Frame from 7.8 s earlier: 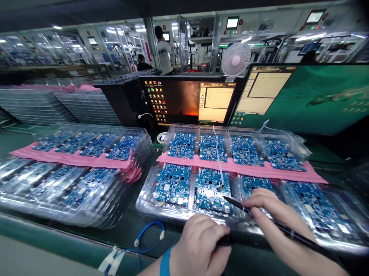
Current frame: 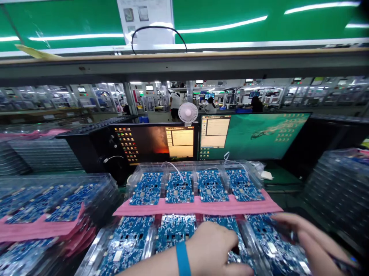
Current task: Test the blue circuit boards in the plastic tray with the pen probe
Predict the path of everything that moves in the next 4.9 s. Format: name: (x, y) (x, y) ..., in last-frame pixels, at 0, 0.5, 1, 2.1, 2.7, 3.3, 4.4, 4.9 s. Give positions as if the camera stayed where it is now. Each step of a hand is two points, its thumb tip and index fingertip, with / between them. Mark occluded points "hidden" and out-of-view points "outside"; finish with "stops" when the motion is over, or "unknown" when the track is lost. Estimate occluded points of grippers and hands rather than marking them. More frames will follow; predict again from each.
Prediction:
black pen probe: (323, 252) (268, 189) (271, 192) (249, 221) (223, 198) (223, 204) stops
white test cable: (227, 159) (227, 159) (227, 159) (227, 159) (227, 159) (232, 163) (235, 161) (236, 160)
left hand: outside/(230, 252) (247, 268)/(231, 253) (242, 257)/(236, 248) (230, 229)/(238, 221) (215, 208)/(215, 205) (215, 210)/(215, 209) (214, 211)/(212, 212) (213, 210)/(211, 210)
right hand: (290, 215)/(276, 210) (257, 185)/(251, 188) (260, 188)/(255, 188) (236, 210)/(223, 204) (250, 194)/(248, 188) (249, 183)/(252, 186) (250, 182)/(253, 187) (251, 180)/(254, 185)

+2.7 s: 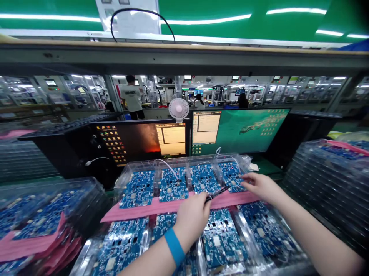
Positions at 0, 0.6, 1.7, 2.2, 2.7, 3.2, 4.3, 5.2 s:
black pen probe: (217, 193) (217, 198) (215, 200) (215, 200) (259, 239) (254, 237) (199, 187) (198, 188)
white test cable: (226, 156) (224, 158) (227, 156) (228, 155) (204, 156) (204, 161) stops
left hand: (210, 203)/(210, 200) (210, 205)/(210, 204) (209, 206)/(207, 207) (208, 205)/(206, 206) (240, 251)/(237, 238) (239, 249)/(237, 237) (192, 194)/(190, 197) (191, 195)/(189, 196)
right hand: (241, 186)/(239, 181) (239, 176)/(242, 178) (240, 176)/(243, 180) (241, 173)/(244, 178) (210, 170)/(213, 173) (213, 176)/(215, 181) stops

